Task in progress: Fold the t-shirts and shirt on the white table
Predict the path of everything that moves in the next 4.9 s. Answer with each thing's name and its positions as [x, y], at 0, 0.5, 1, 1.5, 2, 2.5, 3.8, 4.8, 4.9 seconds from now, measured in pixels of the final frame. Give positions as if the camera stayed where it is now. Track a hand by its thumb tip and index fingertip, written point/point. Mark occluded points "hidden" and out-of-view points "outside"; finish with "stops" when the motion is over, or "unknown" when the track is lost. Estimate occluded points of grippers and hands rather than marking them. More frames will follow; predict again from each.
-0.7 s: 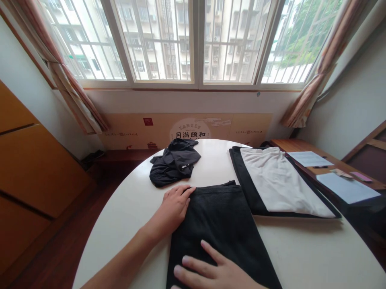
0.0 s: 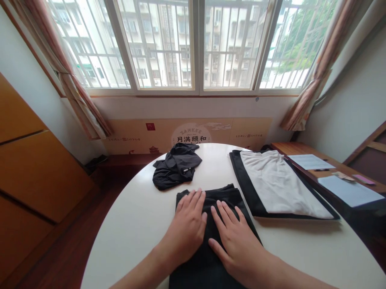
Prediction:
folded plain black garment: [214, 241] [214, 240] [233, 248] hidden [305, 184] [295, 183] [285, 181] stops
black t-shirt with white lettering: [176, 167] [176, 167] [176, 167] [176, 167] [176, 167] [176, 167] [178, 162] [212, 198] [214, 197]
left hand: [201, 212]/[206, 193] [198, 207]/[193, 193] [193, 207]/[189, 205] [253, 211]/[239, 204] [255, 152]/[244, 148] [282, 233]/[273, 203] [183, 174]/[182, 163] [193, 149]/[190, 155] [193, 149]/[191, 153]
right hand: [211, 240]/[208, 210] [225, 210]/[222, 194] [230, 209]/[228, 205] [320, 218]/[305, 208] [281, 136]/[285, 127] [257, 169]/[259, 162] [253, 178]/[254, 169] [221, 156]/[221, 164] unknown

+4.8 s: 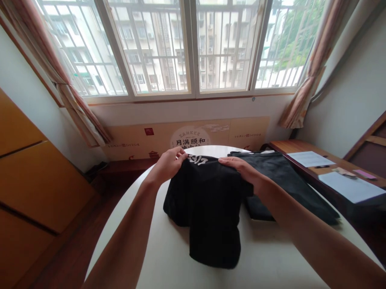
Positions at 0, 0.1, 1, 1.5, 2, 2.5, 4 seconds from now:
black t-shirt with white lettering: [208, 205] [212, 202] [221, 183] [217, 187] [200, 221] [201, 217] [207, 207]
left hand: [189, 155]/[186, 161] [189, 155]/[188, 159] [200, 187]/[198, 190] [189, 173]/[191, 173] [181, 160]/[181, 159] [164, 161]/[168, 157] [169, 172]/[168, 169]

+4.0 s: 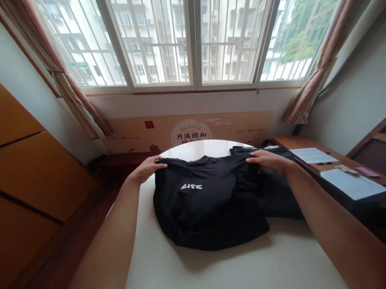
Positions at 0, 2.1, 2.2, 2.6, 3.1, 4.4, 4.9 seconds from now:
black t-shirt with white lettering: [208, 201] [220, 187] [214, 188] [211, 189] [218, 192] [201, 225] [201, 218]
left hand: [170, 165]/[168, 161] [160, 166]/[154, 165] [160, 166]/[155, 165] [171, 155]/[169, 155] [223, 190]/[215, 184] [114, 153]/[135, 170] [160, 173]/[163, 169]
right hand: [244, 163]/[251, 163] [232, 172]/[220, 175] [234, 182]/[225, 189] [225, 170]/[228, 179] [226, 157]/[228, 161] [299, 257]/[270, 227] [253, 159]/[258, 158]

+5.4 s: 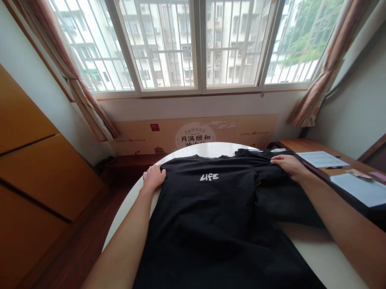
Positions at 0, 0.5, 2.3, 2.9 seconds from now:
left hand: [164, 170]/[161, 166] [159, 167]/[156, 171] [156, 175]/[149, 166] [195, 163]/[191, 158]

